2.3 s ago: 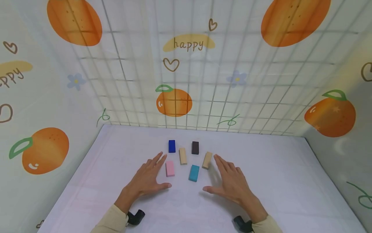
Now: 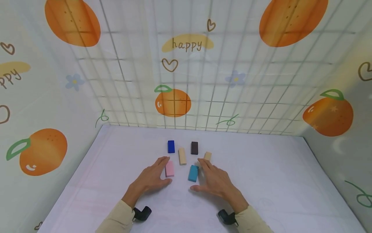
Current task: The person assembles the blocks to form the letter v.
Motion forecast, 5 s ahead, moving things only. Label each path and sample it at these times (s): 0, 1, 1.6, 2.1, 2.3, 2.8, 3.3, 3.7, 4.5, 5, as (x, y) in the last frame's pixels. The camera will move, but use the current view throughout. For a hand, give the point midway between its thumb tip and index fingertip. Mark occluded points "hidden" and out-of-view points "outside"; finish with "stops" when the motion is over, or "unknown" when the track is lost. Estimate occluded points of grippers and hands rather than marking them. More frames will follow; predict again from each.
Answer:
teal block: (193, 173) (193, 173) (193, 173) (193, 173) (193, 173) (194, 173) (197, 173) (203, 175) (212, 182) (216, 186)
right hand: (205, 171) (204, 171) (204, 172) (204, 172) (205, 172) (205, 172) (208, 172) (214, 173) (223, 180) (226, 185)

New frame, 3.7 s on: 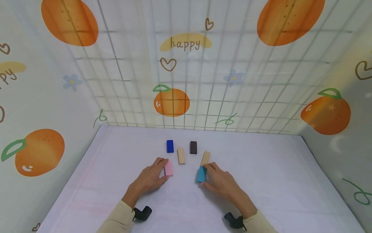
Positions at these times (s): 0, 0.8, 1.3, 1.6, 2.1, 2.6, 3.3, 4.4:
teal block: (202, 174) (211, 181) (215, 185) (216, 188) (215, 192) (213, 195) (211, 192) (210, 192)
right hand: (213, 172) (222, 179) (225, 184) (226, 186) (225, 191) (223, 194) (221, 191) (222, 192)

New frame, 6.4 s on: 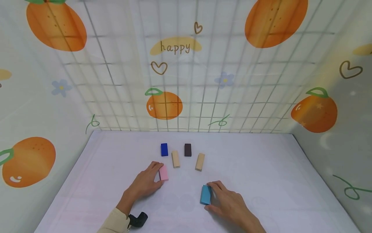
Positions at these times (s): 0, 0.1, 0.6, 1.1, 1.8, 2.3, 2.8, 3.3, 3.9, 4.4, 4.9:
pink block: (164, 173) (165, 173) (171, 178) (180, 184) (186, 190) (189, 193) (191, 194) (191, 194) (194, 196) stops
left hand: (177, 170) (178, 171) (184, 175) (193, 181) (199, 187) (202, 191) (204, 191) (206, 191) (209, 193) stops

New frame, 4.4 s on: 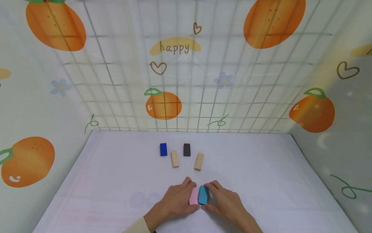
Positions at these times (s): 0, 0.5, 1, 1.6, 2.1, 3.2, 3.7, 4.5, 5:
left hand: (209, 193) (209, 193) (209, 192) (210, 191) (215, 192) (217, 196) stops
right hand: (214, 194) (214, 195) (214, 196) (216, 190) (224, 176) (218, 165) (215, 162) (212, 161) (211, 160)

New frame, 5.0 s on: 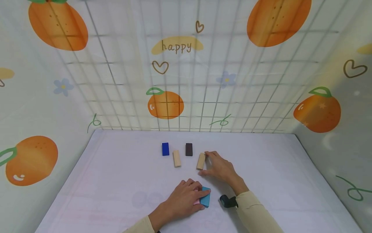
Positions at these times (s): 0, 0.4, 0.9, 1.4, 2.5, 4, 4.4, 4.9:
plain wooden block: (201, 161) (201, 161) (201, 161) (203, 161) (210, 168) (208, 176) stops
right hand: (213, 160) (213, 159) (213, 159) (215, 160) (221, 167) (219, 174) stops

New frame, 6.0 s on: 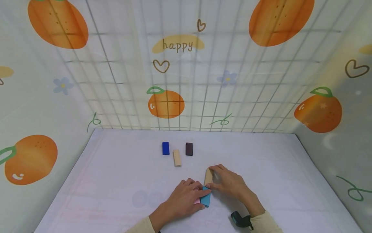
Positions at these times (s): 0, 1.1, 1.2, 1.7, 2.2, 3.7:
right hand: (218, 174) (222, 161) (222, 160) (219, 154) (215, 153) (204, 149)

